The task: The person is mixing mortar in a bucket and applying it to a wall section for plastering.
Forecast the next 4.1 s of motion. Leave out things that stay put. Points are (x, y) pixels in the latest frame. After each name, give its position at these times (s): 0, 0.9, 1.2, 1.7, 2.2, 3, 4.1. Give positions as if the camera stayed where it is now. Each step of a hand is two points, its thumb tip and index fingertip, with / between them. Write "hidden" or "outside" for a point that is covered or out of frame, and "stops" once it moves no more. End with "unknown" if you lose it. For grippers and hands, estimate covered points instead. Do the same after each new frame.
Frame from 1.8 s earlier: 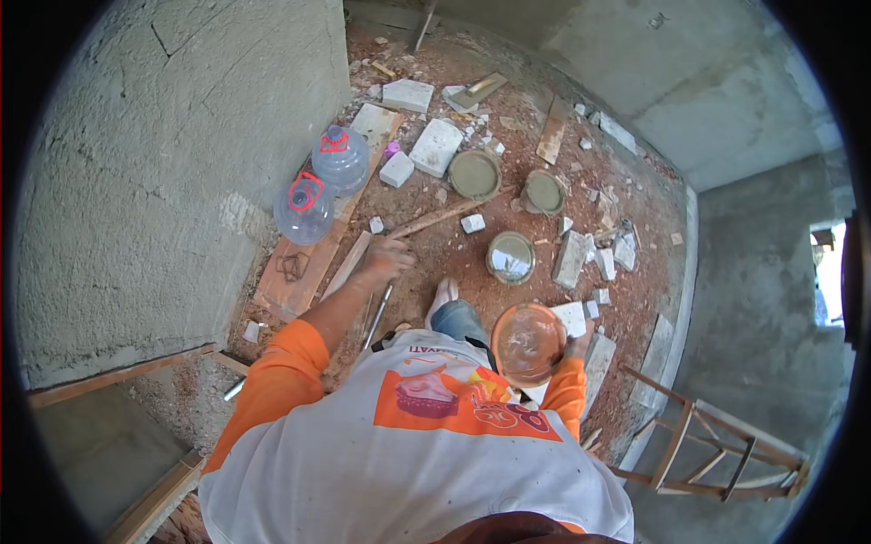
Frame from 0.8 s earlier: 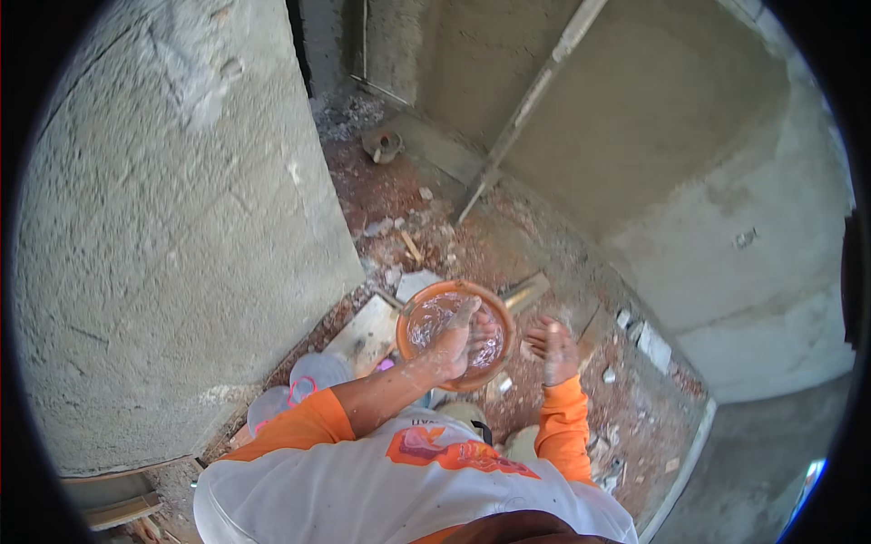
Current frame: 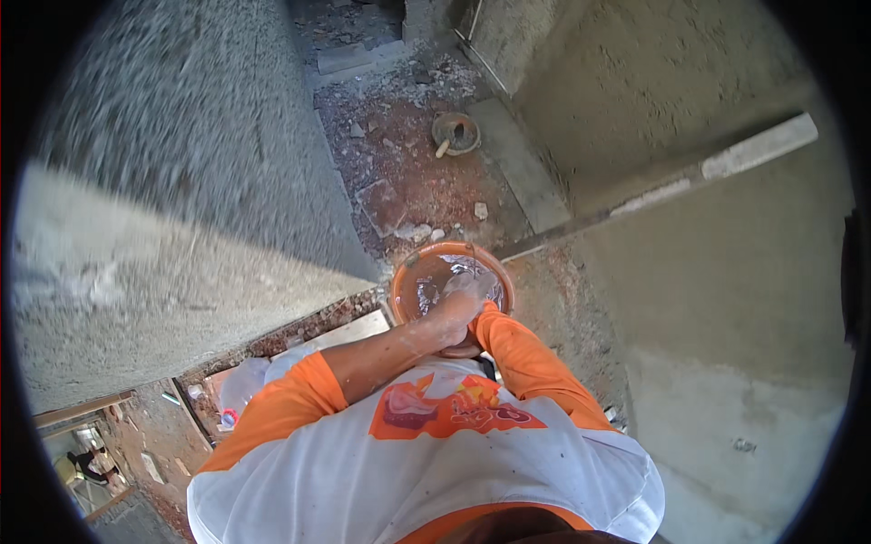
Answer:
orange plastic bucket: (450, 294) (452, 62) (426, 38) (412, 18) outside outside outside
clear plastic cup: hidden (471, 80) (475, 45) outside outside outside outside
left hand: (491, 279)/(485, 288) (469, 56)/(470, 51) (432, 27)/(431, 30) (417, 6)/(418, 8) outside outside outside
right hand: (456, 309)/(455, 303) (470, 77)/(471, 78) (475, 44)/(479, 47) outside (427, 24)/(425, 28) outside outside

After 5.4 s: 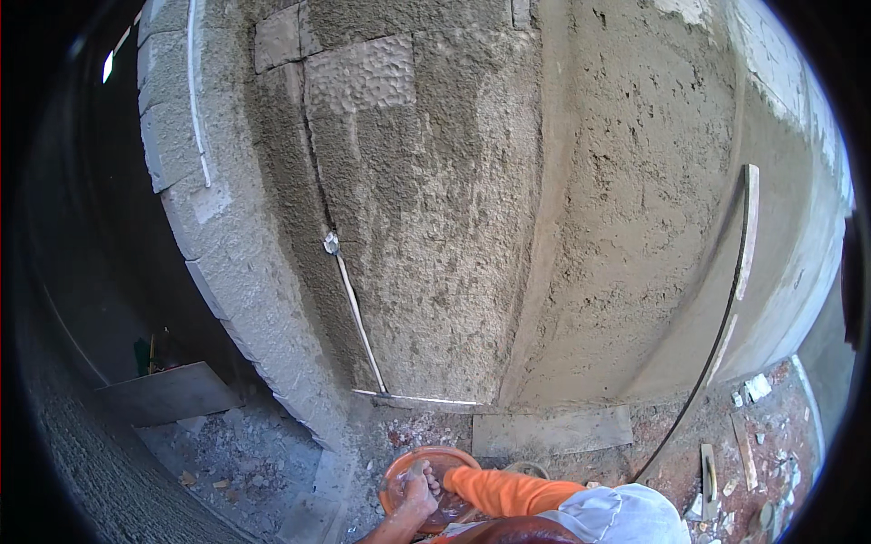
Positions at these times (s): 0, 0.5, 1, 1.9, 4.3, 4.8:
orange plastic bucket: (431, 488) (430, 497) (426, 496) (439, 497) (423, 498) (399, 516)
clear plastic cup: hidden (517, 150) (423, 482) (462, 428) (434, 492) (438, 417)
left hand: (425, 462)/(424, 471) (427, 466)/(425, 476) (423, 467)/(421, 477) (424, 472)/(425, 482) (415, 480)/(416, 489) (400, 495)/(401, 503)
right hand: (427, 488)/(430, 490) (508, 134)/(507, 131) (446, 479)/(444, 478) (454, 409)/(450, 411) (436, 498)/(440, 497) (427, 396)/(431, 395)

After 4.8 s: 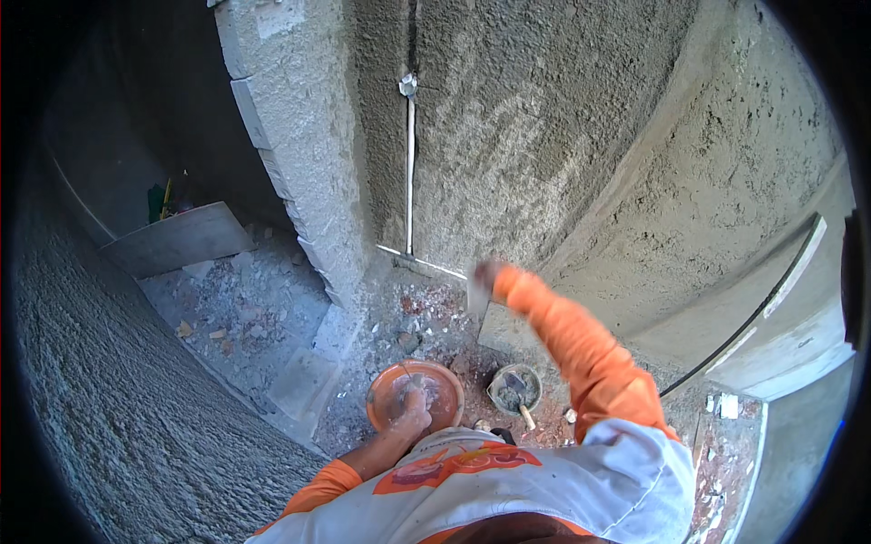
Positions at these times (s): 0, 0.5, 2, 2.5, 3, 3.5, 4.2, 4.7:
orange plastic bucket: (415, 401) (393, 391) (448, 320) (407, 309) (372, 318) (339, 320) (363, 325) (357, 307)
clear plastic cup: (478, 299) (429, 345) (443, 346) (431, 333) (428, 319) (378, 325) (439, 184) (445, 220)
left hand: (421, 377)/(420, 387) (393, 365)/(394, 374) (425, 322)/(429, 327) (414, 300)/(416, 307) (368, 315)/(376, 318) (348, 311)/(354, 314) (373, 310)/(368, 316) (359, 304)/(355, 311)
right hand: (474, 273)/(476, 273) (428, 318)/(423, 322) (430, 339)/(430, 339) (422, 317)/(421, 327) (399, 307)/(406, 309) (378, 310)/(376, 317) (436, 161)/(448, 171) (371, 348)/(370, 353)

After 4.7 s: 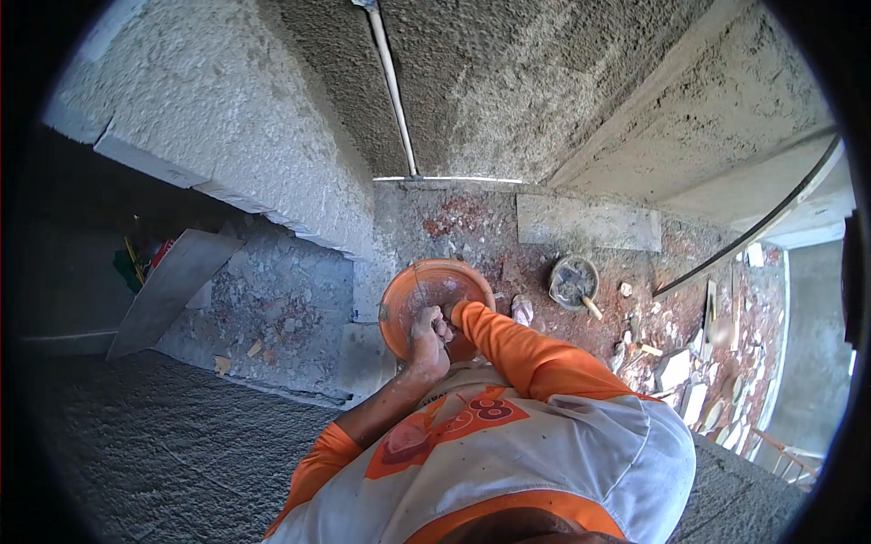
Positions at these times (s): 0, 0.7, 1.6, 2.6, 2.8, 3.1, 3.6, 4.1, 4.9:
orange plastic bucket: (435, 310) (471, 304) (541, 291) (553, 287) (555, 283) (541, 291) (537, 295) (529, 295) (510, 298)
clear plastic cup: (495, 154) (507, 196) (542, 210) (533, 267) (508, 287) (521, 276) (508, 299) (524, 257) (499, 304)
left hand: (436, 307)/(435, 317) (461, 289)/(458, 298) (524, 276)/(524, 287) (537, 277)/(537, 287) (539, 282)/(539, 291) (526, 288)/(525, 296) (526, 294)/(526, 303) (506, 299)/(506, 308) (503, 303)/(505, 309)
right hand: (440, 313)/(439, 317) (492, 171)/(493, 179) (534, 194)/(530, 195) (534, 248)/(527, 251) (511, 297)/(509, 297) (522, 260)/(521, 261) (511, 278)/(514, 290) (499, 242)/(501, 241) (497, 301)/(492, 294)

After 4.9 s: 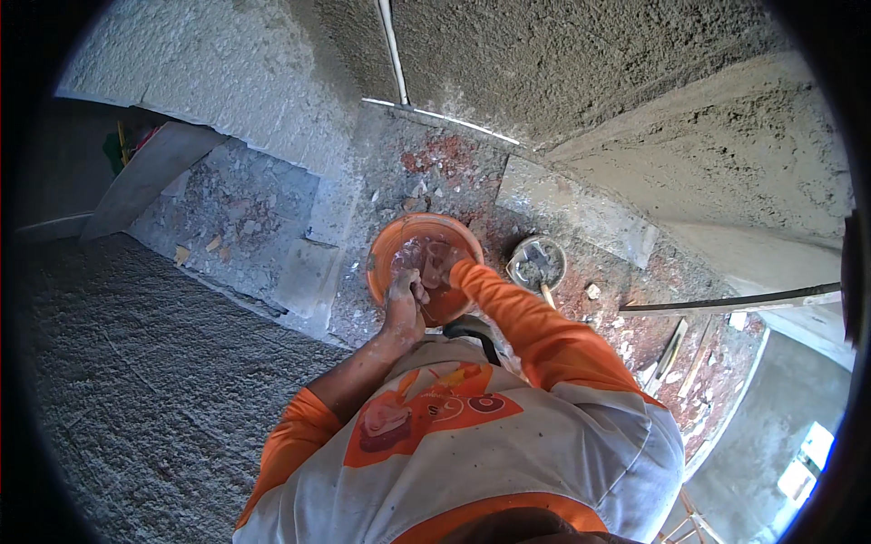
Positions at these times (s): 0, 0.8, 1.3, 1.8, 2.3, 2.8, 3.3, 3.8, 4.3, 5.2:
orange plastic bucket: (425, 268) (413, 278) (418, 284) (414, 275) (437, 269) (445, 280) (461, 279) (477, 276) (478, 271) (422, 253)
clear plastic cup: (434, 264) (411, 266) (431, 238) (413, 278) (449, 244) (413, 266) (450, 252) (447, 266) (450, 267) (420, 266)
left hand: (415, 270)/(415, 278) (407, 288)/(410, 292) (408, 279)/(408, 286) (400, 282)/(400, 290) (410, 269)/(409, 278) (412, 282)/(411, 292) (420, 277)/(420, 286) (428, 274)/(429, 286) (429, 272)/(431, 283) (396, 247)/(390, 257)
right hand: (433, 260)/(431, 251) (413, 278)/(413, 280) (426, 222)/(430, 221) (415, 265)/(408, 267) (454, 227)/(454, 223) (420, 259)/(417, 260) (450, 240)/(453, 237) (448, 245)/(441, 254) (439, 257)/(440, 256) (417, 273)/(417, 269)

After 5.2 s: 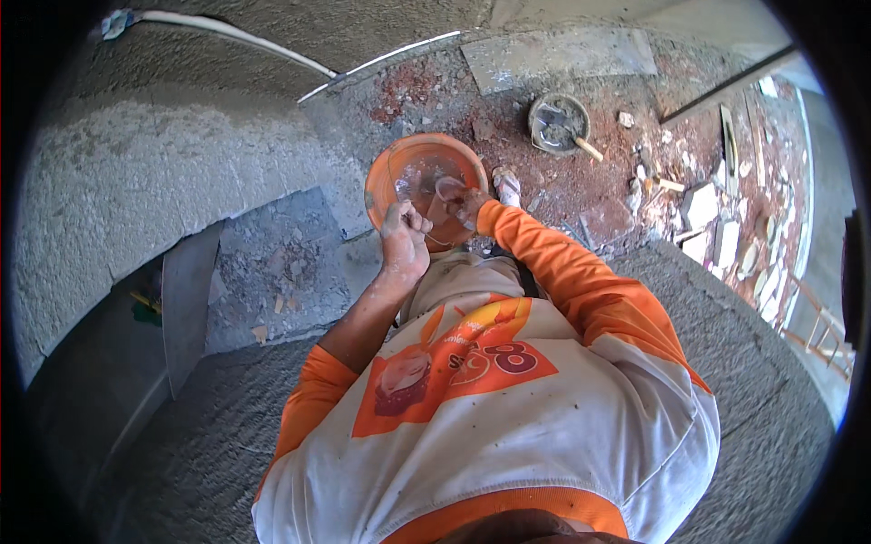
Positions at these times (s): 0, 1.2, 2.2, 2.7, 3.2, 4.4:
orange plastic bucket: (426, 190) (658, 187) (625, 166) stops
clear plastic cup: (444, 199) (651, 185) (624, 163) (628, 164) (628, 164) hidden
wooden-handled trowel: (576, 139) (576, 139) (576, 139) (576, 139) (576, 139) (569, 108)
left hand: (403, 201)/(405, 213) (441, 259)/(441, 264) (516, 317)/(505, 323) (549, 315)/(536, 322) (561, 227)/(539, 229) (522, 147)/(519, 151)
right hand: (448, 206)/(446, 202) (669, 170)/(664, 180) (620, 175)/(621, 183) (624, 223)/(620, 221) (624, 174)/(619, 172) (572, 123)/(563, 117)

